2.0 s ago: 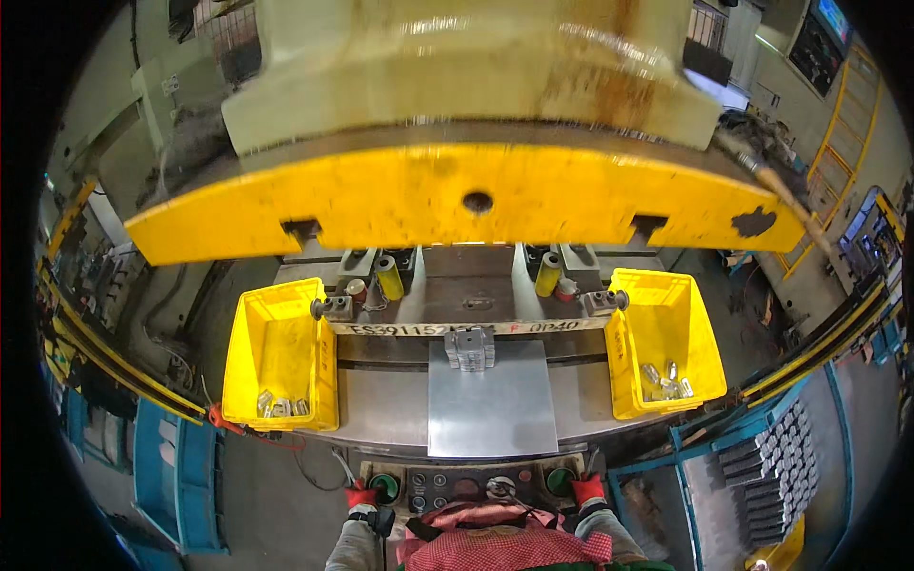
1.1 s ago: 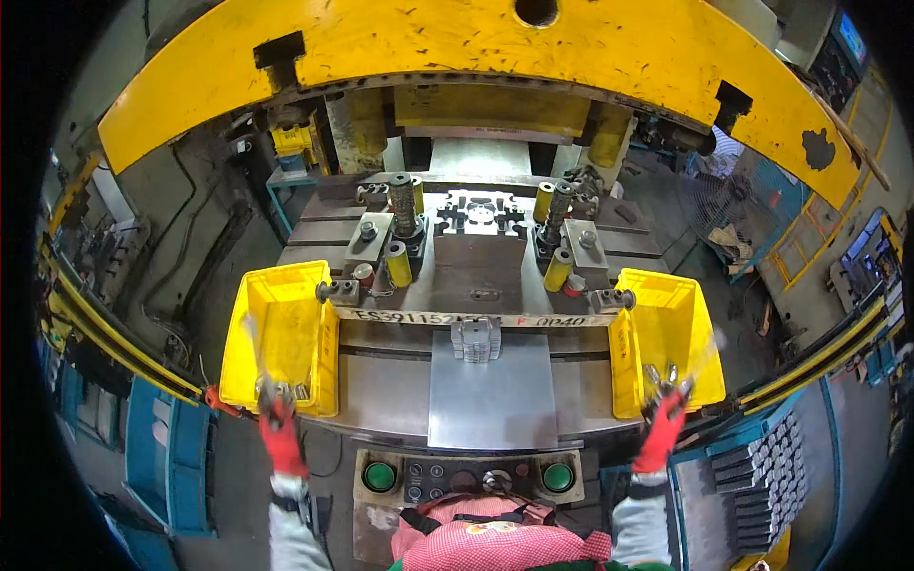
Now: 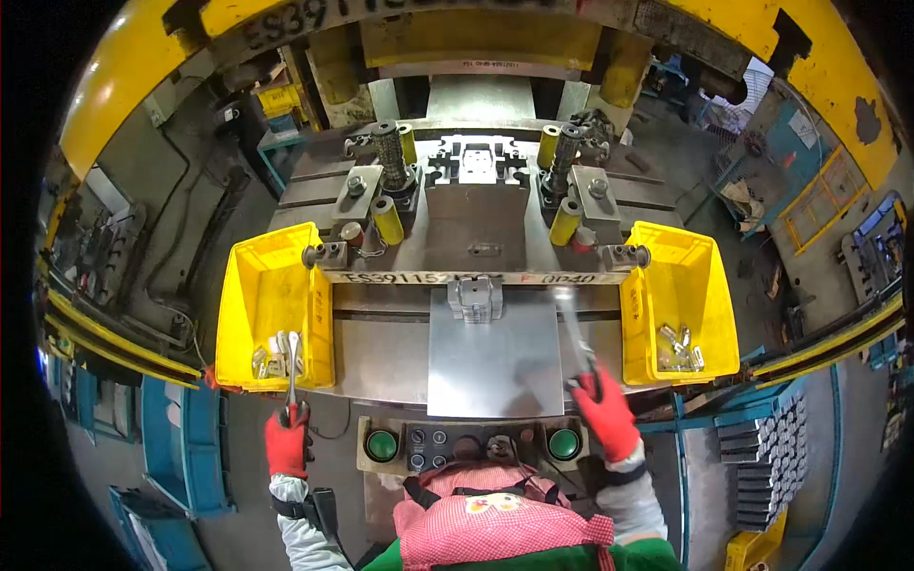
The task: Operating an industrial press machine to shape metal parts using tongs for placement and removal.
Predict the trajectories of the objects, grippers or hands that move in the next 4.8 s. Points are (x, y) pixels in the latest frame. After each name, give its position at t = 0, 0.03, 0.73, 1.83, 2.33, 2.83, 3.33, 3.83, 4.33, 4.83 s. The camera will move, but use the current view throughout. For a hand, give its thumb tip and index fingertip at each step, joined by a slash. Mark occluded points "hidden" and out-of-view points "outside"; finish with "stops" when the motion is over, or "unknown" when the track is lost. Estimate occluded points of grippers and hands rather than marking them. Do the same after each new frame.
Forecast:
metal pickup tongs: (293, 374) (287, 368) (284, 389) (346, 422) (342, 421) (344, 420) (327, 247) (394, 193) (293, 371) (292, 380)
metal pickup tongs: (577, 337) (550, 331) (490, 175) (597, 421) (596, 424) (596, 420) (607, 242) (585, 195) (589, 333) (510, 214)
stamped metal part: (476, 298) (476, 298) (472, 160) (475, 162) (475, 162) (475, 162) (475, 162) hidden hidden hidden
stamped metal part: hidden hidden (473, 300) (473, 300) (473, 300) (473, 300) (473, 300) (473, 300) (473, 300) (496, 175)
left hand: (307, 410)/(299, 420) (302, 408)/(296, 415) (307, 423)/(308, 414) (376, 439)/(351, 440) (372, 439)/(347, 437) (363, 439)/(353, 444) (336, 308)/(323, 288) (404, 245)/(397, 235) (306, 408)/(303, 416) (318, 416)/(320, 411)
right hand: (576, 392)/(592, 361) (560, 388)/(572, 357) (499, 198)/(501, 197) (570, 441)/(597, 434) (568, 442)/(593, 435) (579, 437)/(598, 435) (609, 296)/(619, 276) (581, 262)/(600, 231) (590, 389)/(601, 367) (517, 264)/(523, 237)

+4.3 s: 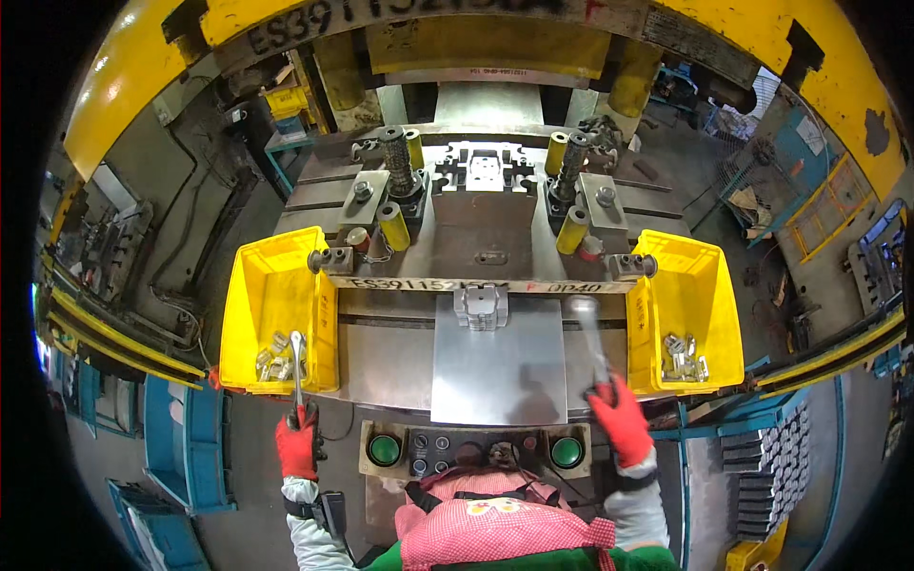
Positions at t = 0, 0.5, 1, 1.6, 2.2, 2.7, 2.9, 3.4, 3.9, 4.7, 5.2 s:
metal pickup tongs: (299, 374) (297, 383) (298, 400) (353, 432) (348, 429) (349, 428) (344, 439) (388, 217) (401, 220) (443, 155) (300, 384)
metal pickup tongs: (594, 343) (517, 223) (510, 185) (607, 432) (599, 431) (599, 430) (599, 430) (556, 210) (637, 248) (685, 373) (563, 346)
stamped metal part: (481, 305) (504, 184) (486, 166) (477, 167) (477, 167) (477, 167) (477, 167) (477, 167) hidden hidden hidden
left hand: (310, 411)/(307, 419) (322, 419)/(324, 414) (322, 432)/(320, 428) (383, 449)/(361, 450) (383, 451)/(351, 447) (382, 447)/(353, 443) (360, 455)/(346, 450) (378, 268)/(376, 254) (397, 264)/(395, 252) (445, 201)/(444, 193) (304, 418)/(311, 420)
right hand: (593, 399)/(606, 377) (523, 273)/(529, 246) (515, 217)/(519, 210) (596, 450)/(613, 442) (571, 449)/(594, 445) (575, 448)/(594, 446) (597, 442)/(602, 445) (558, 272)/(573, 240) (612, 319)/(642, 286) (658, 416)/(680, 400) (571, 400)/(585, 370)

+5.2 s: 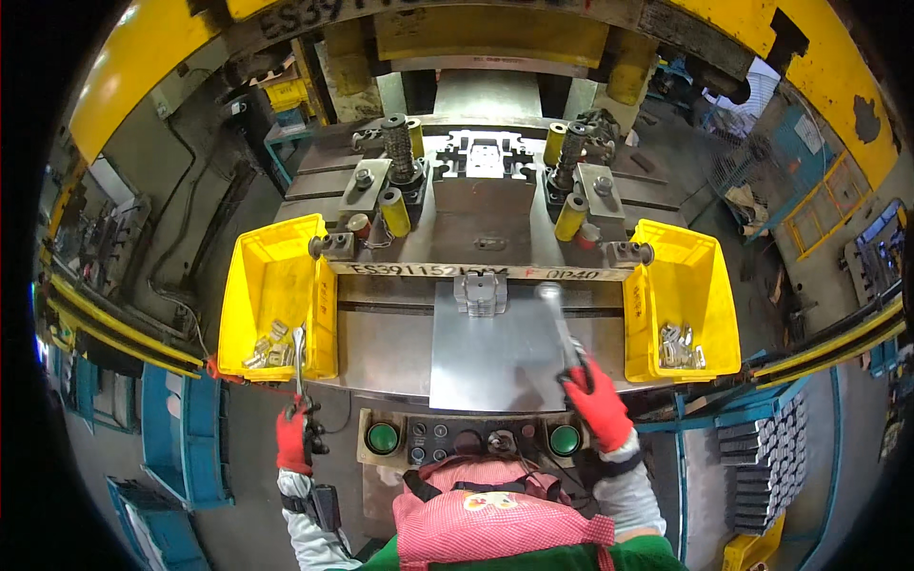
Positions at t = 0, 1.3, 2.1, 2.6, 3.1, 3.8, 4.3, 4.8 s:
metal pickup tongs: (300, 368) (319, 428) (348, 418) (345, 416) (265, 405) (428, 162) (301, 363) (285, 364)
metal pickup tongs: (563, 331) (723, 381) (598, 421) (594, 418) (713, 416) (548, 163) (639, 349) (517, 269)
stamped metal part: hidden (482, 294) (482, 294) (482, 294) (482, 294) (482, 294) (482, 294) (492, 226)
left hand: (303, 402)/(310, 405) (342, 444)/(339, 452) (383, 438)/(354, 436) (379, 433)/(351, 433) (297, 423)/(288, 421) (442, 201)/(438, 199) (308, 400)/(303, 410) (314, 405)/(309, 399)
right hand: (570, 384)/(585, 356) (674, 389)/(697, 389) (570, 441)/(596, 435) (570, 436)/(592, 431) (678, 420)/(689, 423) (541, 213)/(565, 189) (623, 399)/(641, 375) (520, 308)/(526, 283)

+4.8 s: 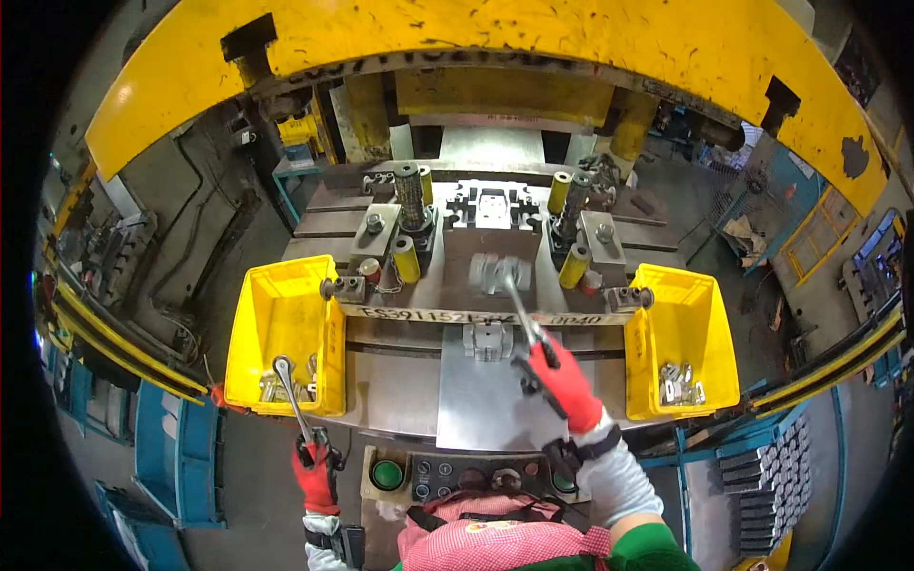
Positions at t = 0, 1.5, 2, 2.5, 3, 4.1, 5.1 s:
metal pickup tongs: (294, 400) (352, 448) (352, 444) (337, 448) (441, 226) (305, 384) (304, 455)
metal pickup tongs: (524, 317) (599, 456) (601, 457) (629, 459) (545, 238) (511, 360) (658, 316)
stamped metal part: (500, 274) (498, 204) (498, 204) (498, 204) (498, 204) hidden hidden
stamped metal part: (487, 340) (487, 340) (487, 340) (487, 340) (487, 340) (491, 336) (489, 206)
left hand: (322, 440)/(317, 435) (381, 472)/(349, 466) (382, 468)/(354, 463) (354, 472)/(354, 475) (420, 271)/(414, 265) (326, 426)/(320, 421) (337, 472)/(332, 475)
right hand: (527, 354)/(532, 329) (574, 475)/(597, 470) (573, 476)/(594, 471) (618, 469)/(625, 469) (541, 284)/(551, 258) (521, 397)/(526, 374) (625, 363)/(649, 345)

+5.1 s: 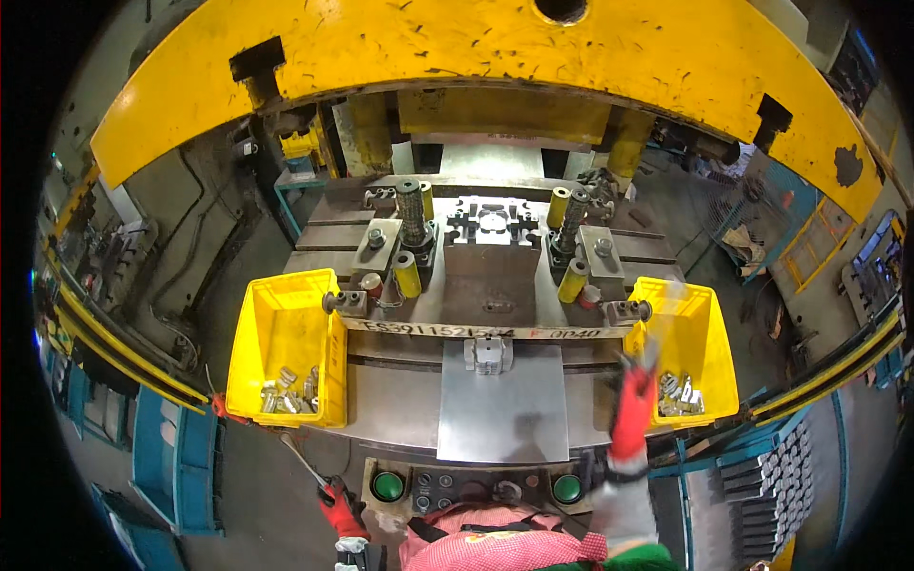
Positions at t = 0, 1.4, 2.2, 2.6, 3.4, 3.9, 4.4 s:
metal pickup tongs: (306, 464) (347, 460) (399, 267) (439, 223) (312, 341) (313, 388) (322, 403)
metal pickup tongs: (658, 328) (596, 467) (572, 275) (586, 247) (703, 397) (516, 374) (520, 235)
stamped metal part: (488, 354) (488, 354) (488, 354) (488, 354) (488, 354) (495, 352) (498, 217)
left hand: (338, 481)/(334, 484) (381, 480)/(347, 475) (399, 315)/(395, 307) (447, 275)/(436, 273) (329, 394)/(325, 394) (323, 431)/(328, 432) (343, 447)/(338, 441)
right hand: (626, 375)/(650, 357) (573, 486)/(594, 481) (570, 329)/(585, 298) (566, 300)/(590, 271) (679, 433)/(699, 417) (523, 414)/(529, 387) (521, 265)/(529, 246)

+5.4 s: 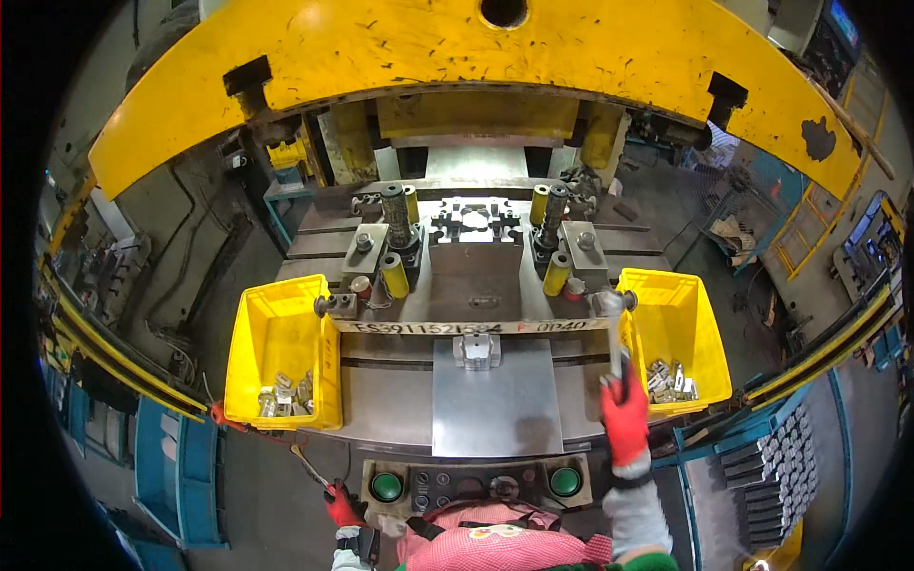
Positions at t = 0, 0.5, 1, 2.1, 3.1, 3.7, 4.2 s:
metal pickup tongs: (311, 468) (321, 480) (356, 467) (344, 465) (455, 230) (289, 401) (329, 389)
metal pickup tongs: (615, 340) (522, 219) (632, 476) (593, 461) (496, 230) (664, 396) (505, 369)
left hand: (336, 485)/(336, 489) (347, 494)/(347, 499) (383, 487)/(367, 486) (382, 483)/(353, 480) (448, 257)/(444, 269) (303, 437)/(300, 441) (336, 441)/(330, 433)
right hand: (608, 386)/(626, 363) (529, 263)/(539, 239) (615, 480)/(630, 479) (570, 482)/(595, 476) (504, 266)/(510, 253) (651, 430)/(665, 415) (512, 403)/(515, 382)

